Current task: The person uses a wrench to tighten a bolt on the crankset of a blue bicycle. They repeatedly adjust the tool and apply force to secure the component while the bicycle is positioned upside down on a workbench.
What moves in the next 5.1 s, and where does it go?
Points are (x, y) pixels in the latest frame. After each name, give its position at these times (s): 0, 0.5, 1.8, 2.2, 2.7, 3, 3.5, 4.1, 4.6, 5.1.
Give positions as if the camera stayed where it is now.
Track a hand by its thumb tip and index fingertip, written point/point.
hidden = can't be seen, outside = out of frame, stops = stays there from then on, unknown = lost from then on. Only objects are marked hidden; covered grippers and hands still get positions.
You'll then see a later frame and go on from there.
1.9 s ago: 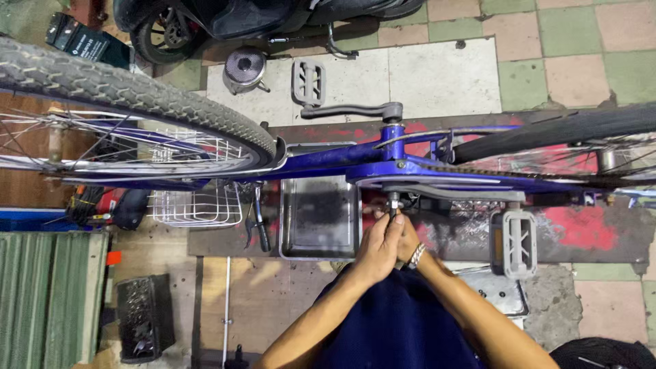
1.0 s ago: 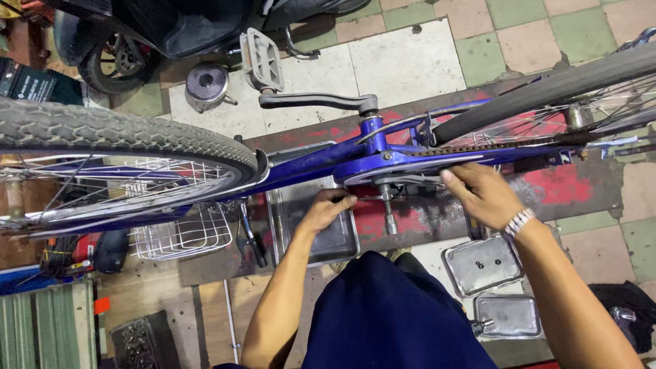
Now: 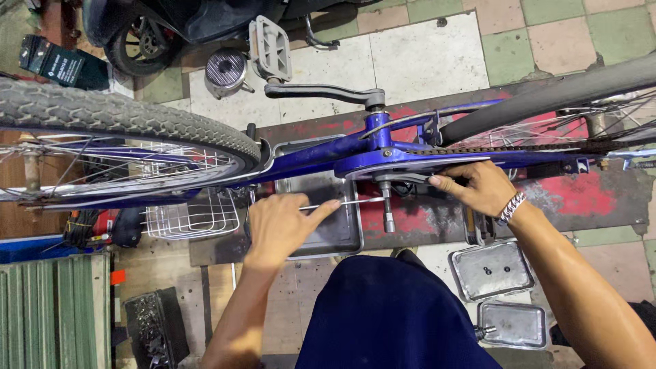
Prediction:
silver combination wrench: (333, 205) (352, 202) (358, 208) (348, 210) (340, 217) (276, 213) (334, 240) (359, 268) (400, 275) (436, 238)
bicycle crank arm with grey pedal: (428, 180) (433, 183) (434, 189) (432, 190) (428, 188) (426, 190) (420, 192) (368, 196) (351, 206) (341, 203)
left hand: (335, 207)/(302, 217) (346, 203)/(335, 214) (356, 211)/(343, 223) (345, 215)/(314, 230) (346, 221)/(327, 229) (275, 227)/(274, 220) (315, 251)/(319, 244) (338, 278)/(340, 271) (363, 276)/(359, 268) (347, 207)/(336, 202)
right hand: (434, 184)/(444, 179) (437, 185)/(444, 182) (438, 192)/(445, 186) (437, 193)/(441, 187) (433, 193)/(440, 189) (442, 190)/(451, 179) (442, 208)/(462, 187) (343, 211)/(355, 197) (393, 264)/(366, 255) (439, 242)/(437, 241)

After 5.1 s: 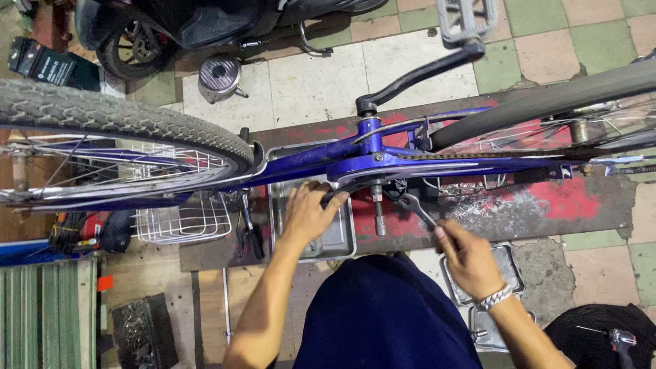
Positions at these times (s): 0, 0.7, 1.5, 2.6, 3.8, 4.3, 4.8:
silver combination wrench: (435, 228) (431, 202) (425, 207) (407, 209) (393, 209) (391, 212) (426, 197)
bicycle crank arm with grey pedal: (340, 192) (327, 194) (327, 202) (337, 195) (343, 197) (348, 198) (333, 202)
left hand: (346, 196)/(334, 193) (341, 203)/(312, 199) (342, 211)/(313, 212) (350, 202)/(333, 202) (355, 203)/(340, 204) (358, 206)/(349, 201) (344, 211)/(316, 210)
right hand: (437, 232)/(435, 231) (422, 209)/(429, 198) (414, 213)/(434, 213) (403, 213)/(402, 220) (389, 203)/(389, 223) (389, 211)/(400, 231) (392, 207)/(401, 207)

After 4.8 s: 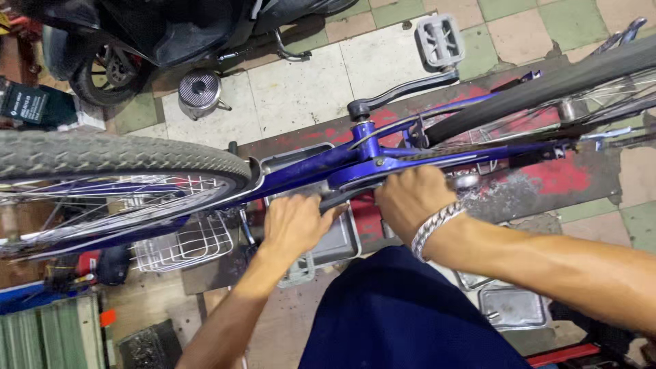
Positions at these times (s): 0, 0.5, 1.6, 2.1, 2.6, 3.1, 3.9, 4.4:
silver combination wrench: (425, 184) (406, 215) (420, 245) (424, 259) (411, 238) (409, 242) (417, 300) (436, 316)
cylindrical metal crank puller: (381, 212) (381, 212) (400, 248) (404, 266) (398, 235) (398, 237) (408, 299) (427, 313)
bicycle crank arm with grey pedal: (333, 201) (332, 203) (334, 206) (333, 208) (333, 208) (332, 209) (308, 210) (308, 210)
left hand: (345, 209)/(317, 211) (343, 213)/(314, 211) (343, 217)/(316, 214) (343, 217)/(315, 217) (344, 217)/(317, 215) (344, 219)/(317, 216) (390, 270)/(366, 229) (382, 236)/(361, 202)
right hand: (393, 199)/(402, 197) (397, 203)/(376, 206) (413, 228)/(386, 240) (419, 243)/(387, 261) (398, 226)/(390, 228) (398, 227)/(391, 232) (410, 290)/(397, 298) (428, 304)/(413, 306)

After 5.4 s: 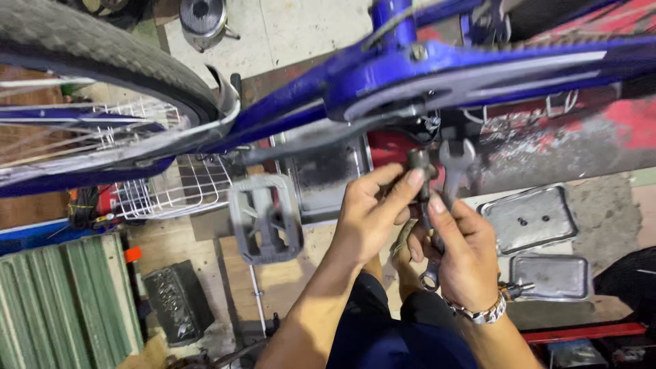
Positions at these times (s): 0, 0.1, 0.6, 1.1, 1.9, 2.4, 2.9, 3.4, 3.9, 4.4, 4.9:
silver combination wrench: (446, 210) (453, 214) (494, 205) outside outside outside outside outside outside outside (384, 1)
cylindrical metal crank puller: (424, 192) (426, 198) (406, 173) (385, 142) (371, 144) (372, 141) (373, 141) (375, 141) (371, 143) stops
left hand: (417, 177)/(428, 186) (418, 189)/(427, 183) (407, 162)/(420, 178) (376, 132)/(400, 142) (358, 132)/(392, 142) (359, 133)/(393, 145) (358, 131)/(395, 144) (366, 128)/(398, 145) (361, 128)/(395, 137) (357, 133)/(384, 147) (357, 132)/(384, 148)
right hand: (439, 203)/(416, 205) (446, 205)/(421, 199) (477, 198)/(457, 218) outside (338, 53)/outside (341, 49)/(341, 2) (337, 52)/(337, 1) (339, 51)/(338, 3) (336, 50)/outside (337, 53)/(336, 5) (336, 54)/(337, 8)

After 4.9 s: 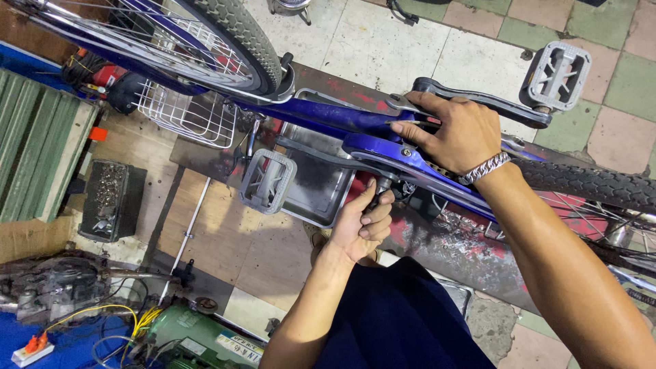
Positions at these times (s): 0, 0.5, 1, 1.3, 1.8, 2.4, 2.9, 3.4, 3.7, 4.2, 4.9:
silver combination wrench: (439, 120) (440, 120) (439, 120) (436, 119) (441, 121) (438, 120) (505, 257) (473, 251) (473, 252) (428, 234) (424, 224)
cylindrical metal crank puller: (377, 198) (378, 198) (379, 198) (380, 196) (379, 196) (379, 194) (389, 220) stops
bicycle crank arm with grey pedal: (331, 158) (331, 158) (331, 158) (331, 158) (331, 158) (331, 158) (347, 173) (357, 179) (357, 180) (348, 183) (350, 176)
left hand: (371, 180)/(382, 202) (391, 187)/(384, 195) (379, 180)/(394, 198) (394, 189)/(384, 186) (383, 187)/(391, 205) (376, 191)/(368, 194) (353, 187)/(345, 163) (365, 193)/(346, 176) (361, 193)/(344, 177) (355, 193)/(337, 179) (355, 190)/(338, 177)
right hand: (392, 130)/(409, 100) (392, 131)/(410, 99) (393, 131)/(410, 98) (392, 129)/(410, 98) (391, 130)/(409, 99) (396, 129)/(410, 100) (464, 244)/(471, 232) (426, 234)/(437, 238) (423, 233)/(434, 237) (406, 225)/(413, 223) (409, 220)/(409, 220)

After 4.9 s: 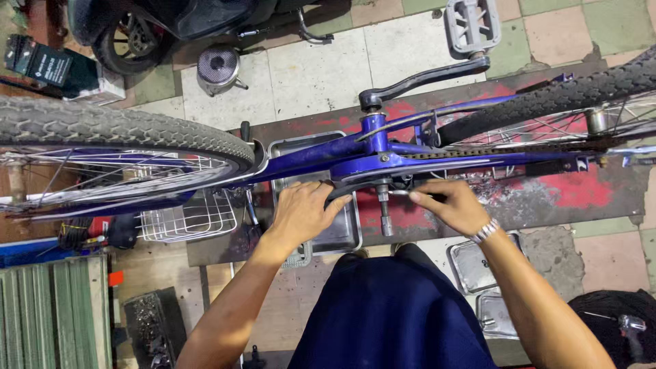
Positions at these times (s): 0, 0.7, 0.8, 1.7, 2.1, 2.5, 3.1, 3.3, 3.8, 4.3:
silver combination wrench: (425, 195) (462, 207) (460, 206) (433, 223) (407, 222) (409, 216) (427, 228) (456, 247) (477, 273) (461, 242)
bicycle crank arm with grey pedal: (338, 191) (341, 194) (341, 196) (340, 196) (341, 199) (340, 199) (339, 204) (342, 204) (327, 192) (327, 192)
left hand: (348, 200)/(329, 197) (351, 202)/(329, 198) (351, 203)/(329, 199) (349, 206)/(330, 202) (350, 208)/(329, 205) (348, 208)/(326, 206) (347, 214)/(332, 208) (348, 216)/(332, 206) (396, 239)/(381, 219) (369, 199)/(382, 203)
right hand: (411, 199)/(411, 199) (413, 205)/(425, 198) (414, 206)/(425, 200) (409, 222)/(412, 233) (401, 218)/(400, 233) (397, 213)/(411, 228) (400, 222)/(412, 233) (390, 233)/(409, 241) (439, 260)/(457, 260) (439, 238)/(444, 245)

